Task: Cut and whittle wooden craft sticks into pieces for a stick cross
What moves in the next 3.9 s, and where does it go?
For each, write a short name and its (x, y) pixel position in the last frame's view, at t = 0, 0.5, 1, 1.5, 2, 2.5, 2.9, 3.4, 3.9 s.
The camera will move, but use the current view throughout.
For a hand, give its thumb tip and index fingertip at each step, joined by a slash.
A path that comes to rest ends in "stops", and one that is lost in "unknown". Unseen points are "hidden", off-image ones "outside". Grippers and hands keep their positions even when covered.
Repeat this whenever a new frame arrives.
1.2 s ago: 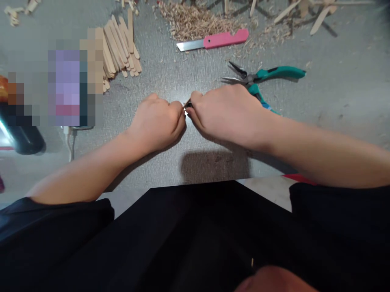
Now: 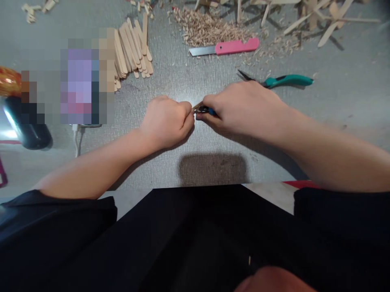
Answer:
wooden craft stick: (196, 107) (191, 98) (193, 107) (194, 108) (194, 109) (194, 108) (193, 106) stops
blue and black utility knife: (206, 110) (208, 111) (201, 112) (202, 112) (202, 113) (199, 114) (198, 112) (197, 110) (196, 108)
left hand: (192, 112)/(181, 123) (187, 101)/(169, 115) (187, 109)/(171, 119) (183, 112)/(171, 123) (184, 114)/(173, 125) (188, 114)/(173, 125) (188, 115)/(175, 124) stops
right hand: (200, 116)/(205, 116) (201, 119)/(211, 115) (198, 116)/(205, 114) (199, 115)/(205, 113) (199, 116)/(204, 112) (197, 118)/(203, 111) (195, 117)/(201, 111) stops

